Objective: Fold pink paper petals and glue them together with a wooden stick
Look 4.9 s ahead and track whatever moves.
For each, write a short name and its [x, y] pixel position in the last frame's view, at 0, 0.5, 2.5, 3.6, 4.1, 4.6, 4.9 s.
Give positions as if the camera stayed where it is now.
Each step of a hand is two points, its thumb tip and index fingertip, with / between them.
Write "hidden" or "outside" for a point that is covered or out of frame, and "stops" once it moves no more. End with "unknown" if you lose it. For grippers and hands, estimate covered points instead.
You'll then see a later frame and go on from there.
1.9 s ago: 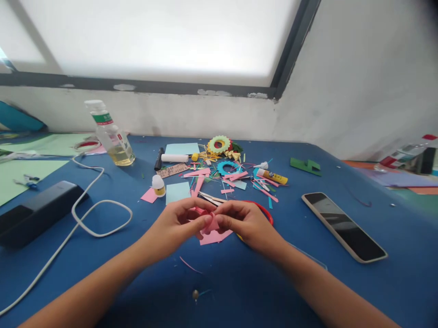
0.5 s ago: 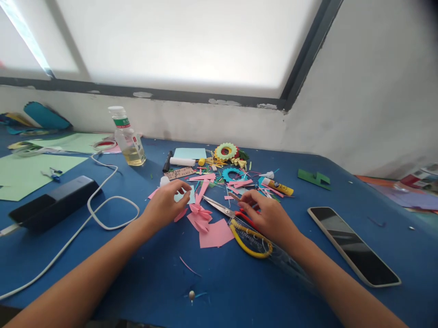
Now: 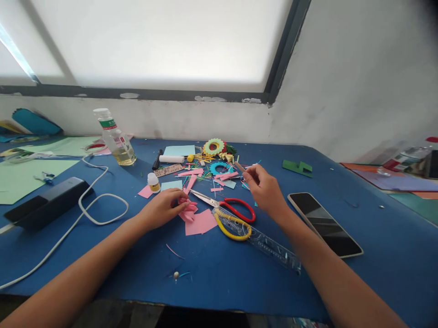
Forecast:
wooden craft stick: [242, 169] hidden hidden [215, 197] [207, 203] [208, 205] [207, 207]
small white glue cap: hidden [167, 203] [167, 203] [195, 198] [193, 200] [198, 203] [197, 206]
left hand: [190, 202]/[190, 201] [203, 220]/[207, 214] [176, 293]/[187, 274] [201, 206]/[199, 193] [199, 208]/[201, 194] [200, 207]/[207, 201] [201, 209]/[208, 206]
right hand: [244, 172]/[244, 177] [218, 204]/[224, 205] [216, 201]/[228, 210] [219, 206]/[214, 203] [216, 212]/[208, 210] [218, 214]/[210, 208] [222, 215]/[210, 209]

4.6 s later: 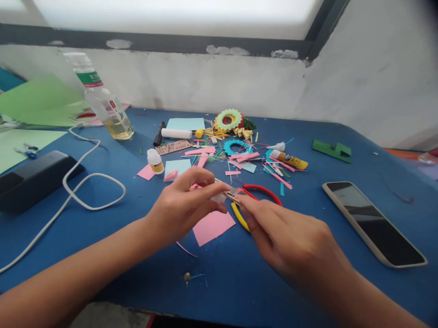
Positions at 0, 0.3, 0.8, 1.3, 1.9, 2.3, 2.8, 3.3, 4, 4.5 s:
wooden craft stick: [233, 197] [230, 200] [225, 207] [229, 211] [238, 195] [232, 197] stops
small white glue cap: [219, 195] [219, 198] [220, 209] [215, 213] [187, 163] hidden hidden hidden hidden [188, 174]
left hand: [221, 200]/[233, 191] [222, 202]/[232, 198] [232, 208]/[235, 221] [226, 211]/[229, 228] [190, 166]/[194, 162] [186, 168]/[189, 162] [177, 180]/[175, 182] [183, 186]/[178, 183] [182, 180]/[182, 181] [185, 200]/[186, 198]
right hand: [251, 212]/[235, 201] [256, 214]/[234, 202] [252, 217]/[230, 205] [256, 214]/[231, 213] [247, 203]/[232, 204] [241, 204]/[228, 207] [239, 205]/[227, 206] [238, 205]/[227, 205] [238, 205]/[224, 201] [239, 203]/[226, 201]

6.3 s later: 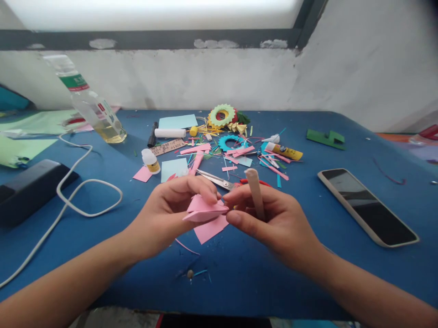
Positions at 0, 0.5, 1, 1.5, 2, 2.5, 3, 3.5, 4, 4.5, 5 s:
wooden craft stick: [256, 192] [271, 209] [268, 212] [262, 212] [263, 213] [263, 227] [265, 285] [251, 272] [247, 270] [250, 268] [253, 269]
folded pink paper petal cluster: [207, 210] [211, 212] [216, 217] [221, 217] [223, 216] [223, 218] [224, 212] [232, 201] stops
left hand: [217, 215]/[216, 210] [221, 219]/[230, 219] [217, 222]/[231, 220] [220, 220]/[236, 219] [221, 218]/[234, 220] [222, 218]/[234, 220] [223, 225]/[228, 227] [226, 221]/[232, 218] [228, 223]/[233, 220] [229, 219]/[234, 217] [232, 216]/[229, 222]
right hand: [222, 218]/[223, 205] [225, 226]/[225, 223] [225, 225]/[228, 225] [224, 227]/[228, 228] [225, 224]/[224, 225] [229, 230]/[226, 231] [240, 231]/[230, 236] [253, 226]/[233, 223] [251, 230]/[236, 225] [252, 224]/[235, 222] [255, 226]/[235, 221]

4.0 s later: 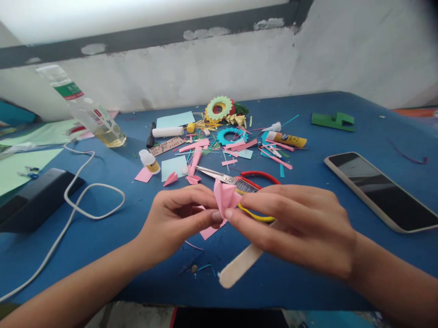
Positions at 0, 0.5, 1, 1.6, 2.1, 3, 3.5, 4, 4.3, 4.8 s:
wooden craft stick: [241, 264] [245, 262] [248, 263] [250, 268] [248, 264] [242, 271] [244, 224] [249, 182] [243, 182] [240, 182]
folded pink paper petal cluster: [226, 197] [227, 196] [226, 194] [226, 199] [225, 198] [220, 201] [216, 206] [220, 199] [216, 204] [203, 179]
left hand: [223, 218]/[227, 215] [223, 214]/[227, 211] [225, 211]/[222, 217] [227, 213]/[222, 222] [226, 212]/[221, 222] [227, 218]/[222, 220] [222, 219]/[216, 217] [214, 215]/[216, 216] [216, 203]/[217, 191] [203, 184]/[201, 175]
right hand: [245, 224]/[230, 220] [247, 217]/[229, 216] [250, 220]/[229, 215] [244, 223]/[230, 222] [242, 221]/[230, 221] [241, 226]/[224, 223] [221, 226]/[219, 208] [221, 200]/[222, 196] [218, 202]/[220, 200] [237, 179]/[220, 203]

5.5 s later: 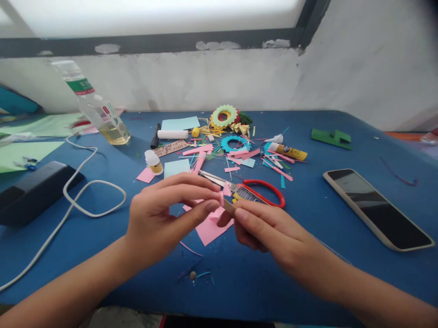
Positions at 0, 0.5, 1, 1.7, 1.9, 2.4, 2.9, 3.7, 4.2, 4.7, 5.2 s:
wooden craft stick: [231, 209] [230, 210] [234, 205] [231, 203] [234, 205] [239, 204] [240, 206] [240, 207] [240, 209] [241, 205] [245, 196]
folded pink paper petal cluster: [219, 197] [219, 196] [206, 184] [212, 209] [218, 213] [223, 212] [226, 215] [225, 215] [227, 215] [226, 212] [223, 207]
left hand: [215, 203]/[224, 204] [216, 203]/[226, 201] [207, 179]/[208, 178] [217, 192]/[220, 196] [220, 205]/[231, 203] [209, 206]/[237, 203] [210, 209]/[238, 207] [211, 211]/[242, 210] [213, 212]/[247, 211] [213, 212]/[245, 203] [213, 200]/[227, 192]
right hand: [231, 209]/[241, 242] [235, 213]/[251, 246] [244, 209]/[240, 240] [250, 207]/[233, 198] [252, 208]/[236, 199] [263, 201]/[242, 197] [262, 202]/[242, 199] [265, 200]/[242, 201] [263, 201]/[240, 201] [269, 197]/[240, 198] [234, 214]/[226, 211]

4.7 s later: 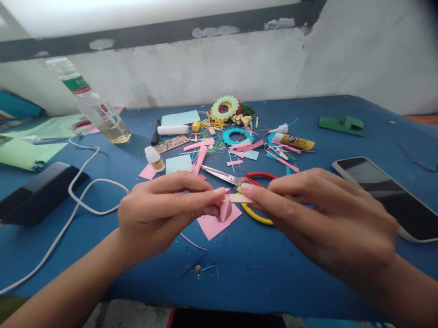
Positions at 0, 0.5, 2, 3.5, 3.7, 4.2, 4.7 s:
wooden craft stick: [242, 199] [246, 189] [260, 181] [274, 242] [272, 253] [255, 272] [245, 268]
folded pink paper petal cluster: [224, 207] [223, 201] [233, 196] [235, 222] [232, 224] [225, 232] [223, 238]
left hand: [212, 207]/[244, 197] [212, 195]/[225, 185] [223, 190]/[230, 194] [226, 217]/[231, 222] [224, 217]/[229, 224] [227, 230]/[218, 235] [226, 237]/[217, 244]
right hand: [271, 189]/[240, 192] [235, 208]/[227, 205] [236, 202]/[245, 202] [243, 224]/[229, 226] [243, 226]/[228, 229] [235, 234]/[223, 240] [233, 240]/[223, 242]

